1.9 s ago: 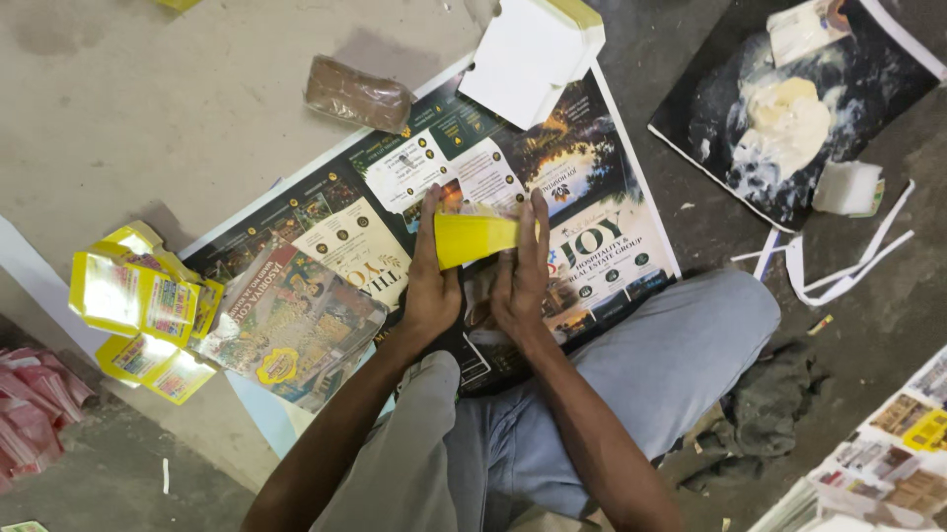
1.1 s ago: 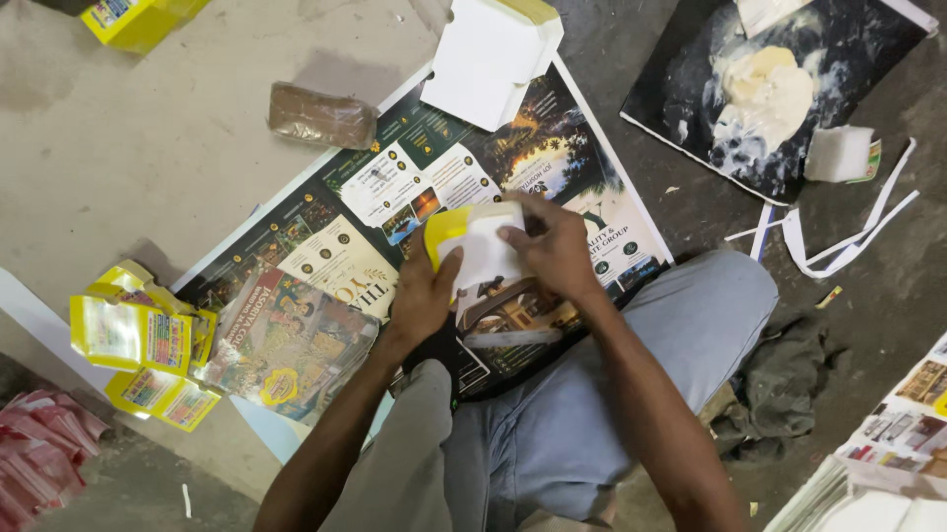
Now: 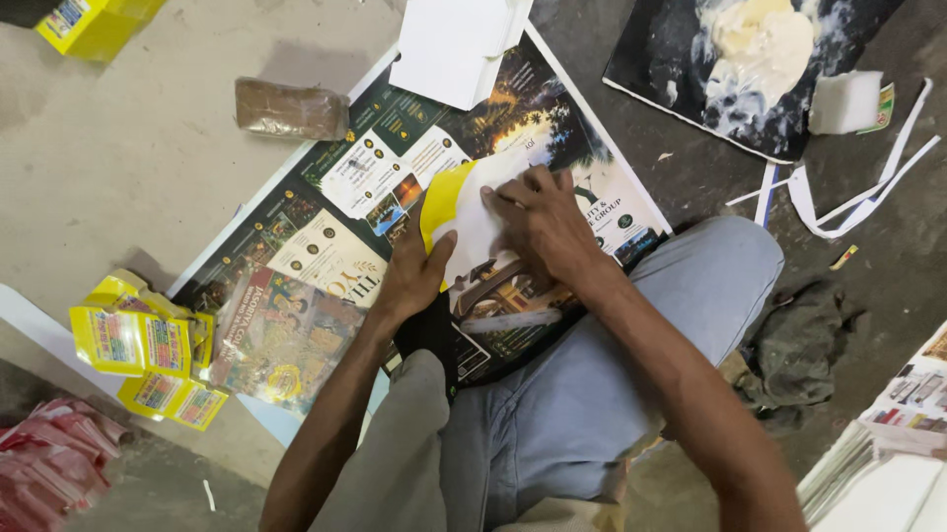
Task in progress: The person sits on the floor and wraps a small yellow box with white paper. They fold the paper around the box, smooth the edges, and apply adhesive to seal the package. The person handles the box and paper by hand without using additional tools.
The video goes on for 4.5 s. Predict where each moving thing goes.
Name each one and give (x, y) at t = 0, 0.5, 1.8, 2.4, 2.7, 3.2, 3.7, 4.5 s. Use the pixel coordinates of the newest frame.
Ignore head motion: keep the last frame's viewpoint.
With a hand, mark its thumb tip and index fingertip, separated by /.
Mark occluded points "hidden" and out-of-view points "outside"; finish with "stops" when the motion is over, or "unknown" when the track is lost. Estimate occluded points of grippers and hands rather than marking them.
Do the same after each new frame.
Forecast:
stack of yellow and white paper sheets: (473, 214) (464, 210) (464, 198) (468, 196) (468, 204) (465, 204) (459, 210) (475, 211)
thin grey strip: (511, 321) (511, 321) hidden (491, 184) (476, 215) hidden hidden (463, 278)
left hand: (451, 236)/(432, 192) (421, 237)/(383, 229) (457, 264)/(470, 216) (458, 273)/(464, 233) (475, 279)/(486, 234) (471, 274)/(478, 225) (457, 273)/(476, 227) (455, 279)/(470, 190)
right hand: (493, 240)/(486, 197) (488, 253)/(480, 198) (430, 232)/(434, 231) (427, 263)/(421, 251) (415, 285)/(411, 277) (410, 294)/(405, 278) (405, 307)/(401, 283) (432, 320)/(428, 306)

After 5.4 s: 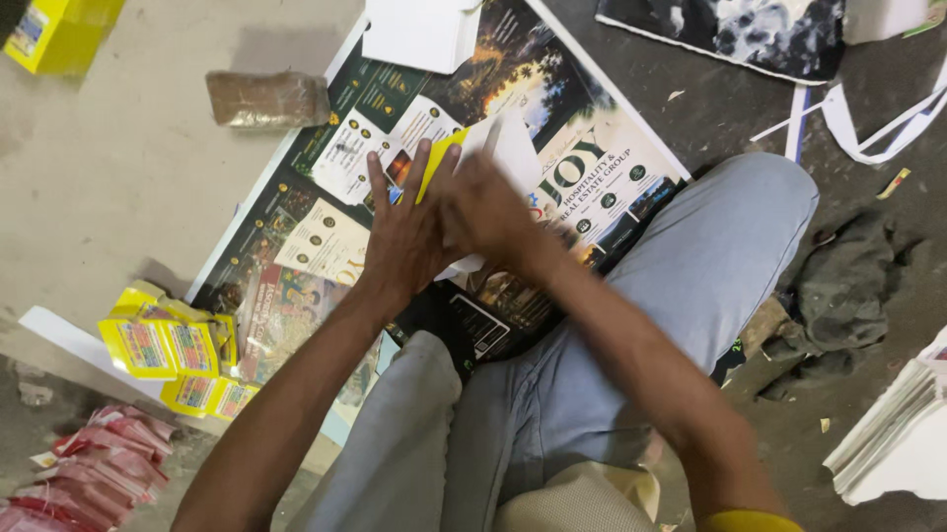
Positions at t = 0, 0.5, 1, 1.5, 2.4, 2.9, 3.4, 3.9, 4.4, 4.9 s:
stack of yellow and white paper sheets: (476, 174) (479, 187) (488, 199) (479, 209) (519, 155) (525, 186) (534, 173) (527, 144) stops
thin grey strip: (491, 142) (513, 221) (533, 294) stops
left hand: (470, 242)/(468, 172) (456, 245)/(464, 175) (500, 208)/(489, 140) (497, 215)/(488, 147) (533, 169)/(514, 102) (527, 222)/(512, 170) (538, 198)/(523, 140) (556, 151)/(535, 73) stops
right hand: (438, 219)/(430, 193) (424, 293)/(416, 276) (515, 117)/(529, 95) (509, 136)/(504, 135) (549, 110)/(566, 121) (562, 152)/(577, 160) (566, 135)/(579, 140) (550, 86)/(567, 96) (557, 89)/(572, 96) (560, 88)/(574, 93)

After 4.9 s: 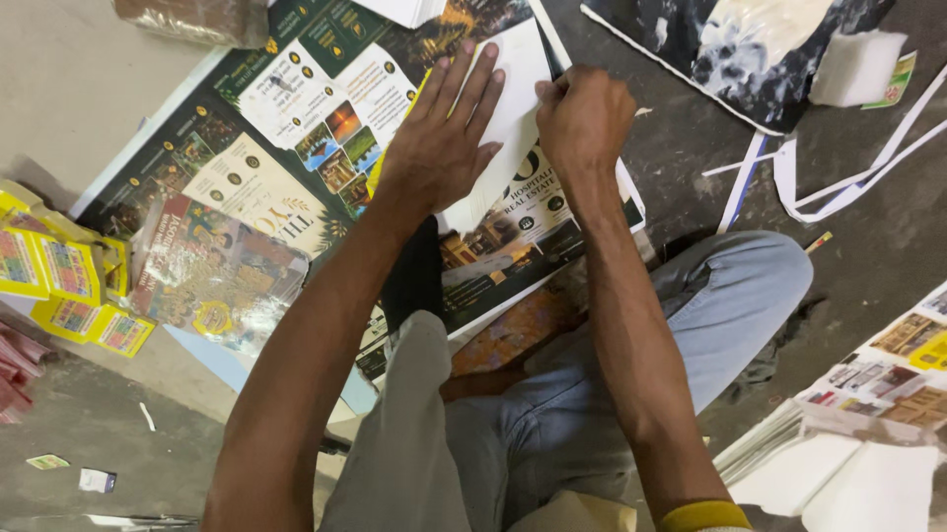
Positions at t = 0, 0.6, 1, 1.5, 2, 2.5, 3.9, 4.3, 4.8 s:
stack of yellow and white paper sheets: (496, 121) (500, 117) (496, 124) (492, 124) (493, 124) (494, 119) (479, 137) stops
white sponge block: (855, 68) (855, 68) (855, 68) (855, 68) (855, 68) (855, 68) (606, 180) (565, 100) (550, 88)
left hand: (521, 137)/(513, 47) (520, 140)/(515, 45) (518, 140)/(515, 46) (505, 146)/(501, 61) (504, 144)/(501, 61) (499, 146)/(496, 62) (457, 132)/(465, 70) (473, 119)/(491, 61) (471, 128)/(492, 69)
right hand: (535, 73)/(549, 81) (482, 183)/(487, 183) (501, 157)/(511, 163) (453, 262)/(451, 247) (512, 163)/(516, 172) (441, 230)/(448, 231) (616, 190)/(625, 159) (542, 159)/(541, 127) (551, 125)/(547, 103)

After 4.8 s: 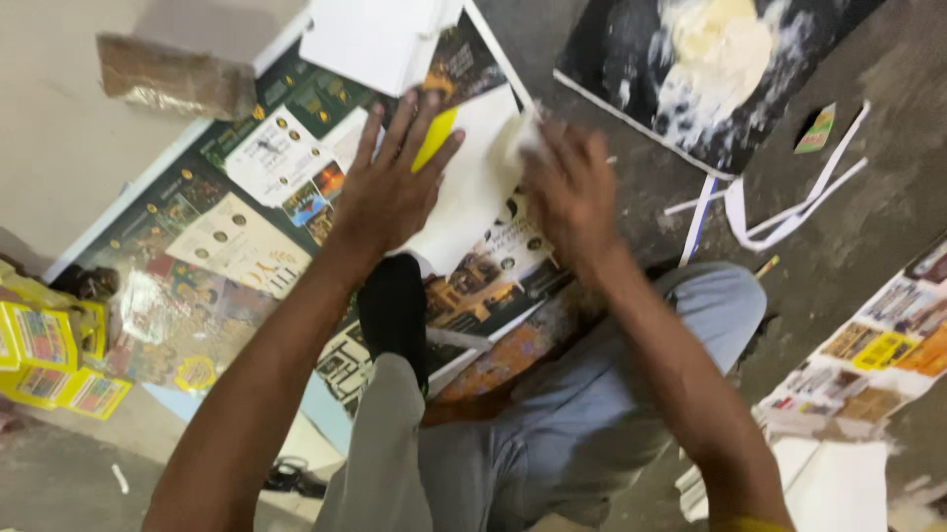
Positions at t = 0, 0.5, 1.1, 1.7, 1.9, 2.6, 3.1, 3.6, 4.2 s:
white sponge block: (524, 139) (498, 199) (467, 266) (457, 245) (474, 200) (502, 202) (521, 140) (492, 199) (453, 252)
left hand: (450, 173)/(468, 120) (456, 170)/(472, 114) (456, 171)/(460, 113) (453, 166)/(476, 115) (453, 165)/(475, 116) (456, 166)/(476, 117) (447, 173)/(465, 121) (452, 165)/(474, 109) (460, 162)/(484, 100)
right hand: (525, 169)/(521, 150) (490, 233)/(498, 208) (470, 271)/(474, 244) (462, 267)/(467, 232) (468, 246)/(471, 212) (497, 204)/(497, 172) (510, 141)/(512, 126) (500, 222)/(502, 183) (461, 264)/(462, 235)

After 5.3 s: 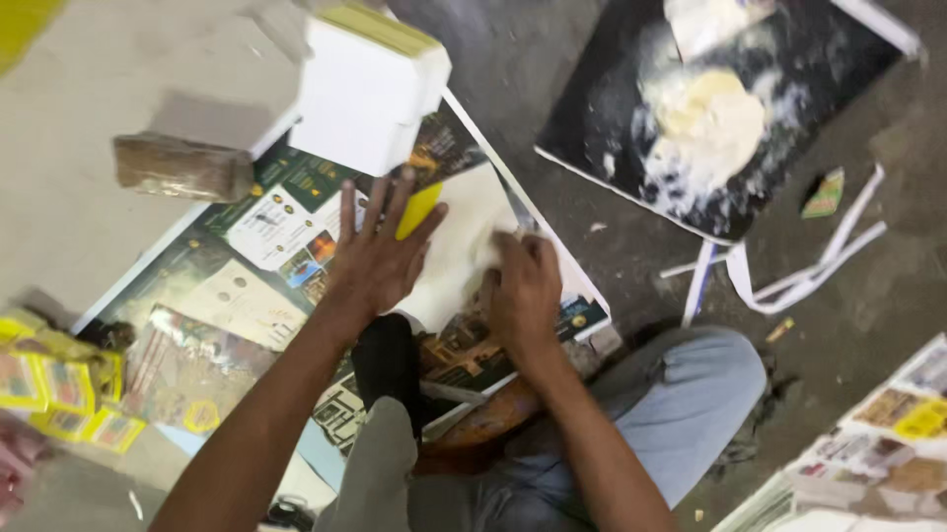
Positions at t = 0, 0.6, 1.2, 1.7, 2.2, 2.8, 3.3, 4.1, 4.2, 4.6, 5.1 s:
stack of yellow and white paper sheets: (447, 244) (453, 236) (457, 226) (459, 225) (464, 230) (462, 226) (443, 235) (454, 236) (454, 236) (454, 241) (444, 242)
white sponge block: (494, 247) (523, 253) (513, 226) (462, 276) (553, 251) (474, 291) (728, 203) (563, 261) (509, 258) (498, 174) (731, 177)
left hand: (431, 246)/(447, 203) (445, 229)/(462, 181) (454, 225)/(470, 172) (458, 223)/(475, 173) (457, 225)/(469, 178) (450, 223)/(461, 182) (413, 225)/(415, 179) (382, 262)/(384, 230) (396, 270)/(402, 234) (399, 265)/(422, 231) (377, 288)/(395, 239)
right hand: (496, 275)/(496, 241) (518, 261)/(514, 241) (509, 232)/(512, 203) (467, 285)/(465, 252) (543, 254)/(550, 230) (481, 295)/(480, 271) (704, 190)/(754, 166) (575, 262)/(568, 224) (513, 268)/(523, 223) (489, 203)/(498, 160) (710, 168)/(760, 142)

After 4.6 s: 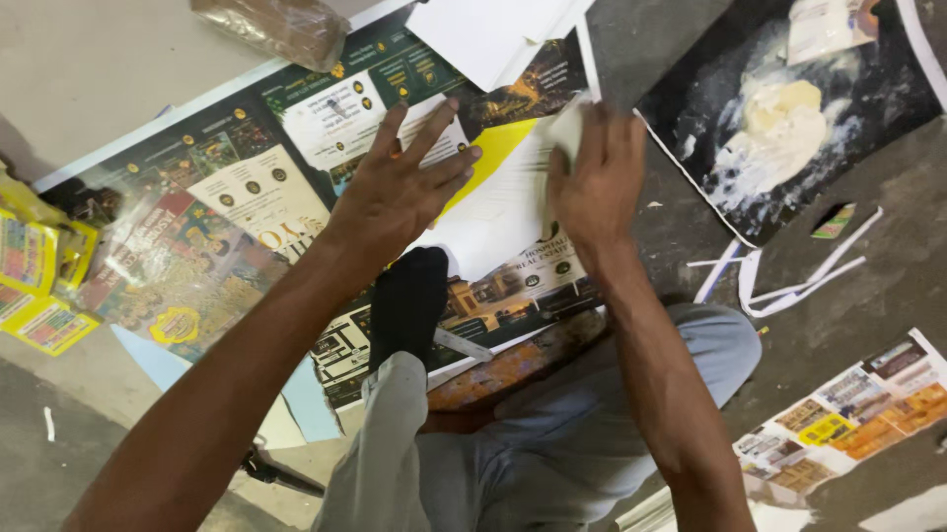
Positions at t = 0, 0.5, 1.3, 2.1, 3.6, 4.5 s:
stack of yellow and white paper sheets: (491, 192) (479, 191) (499, 196) (509, 173) (515, 190) (511, 180)
white sponge block: (567, 130) (770, 187) (563, 120) (480, 222) (596, 82) (788, 203)
left hand: (432, 203)/(465, 173) (402, 223)/(433, 175) (435, 186)/(477, 159) (429, 217)/(474, 165) (429, 205)/(449, 190) (441, 178)/(452, 168)
right hand: (545, 159)/(574, 115) (752, 174)/(805, 160) (551, 153)/(570, 113) (489, 219)/(511, 167) (591, 127)/(607, 79) (773, 195)/(823, 192)

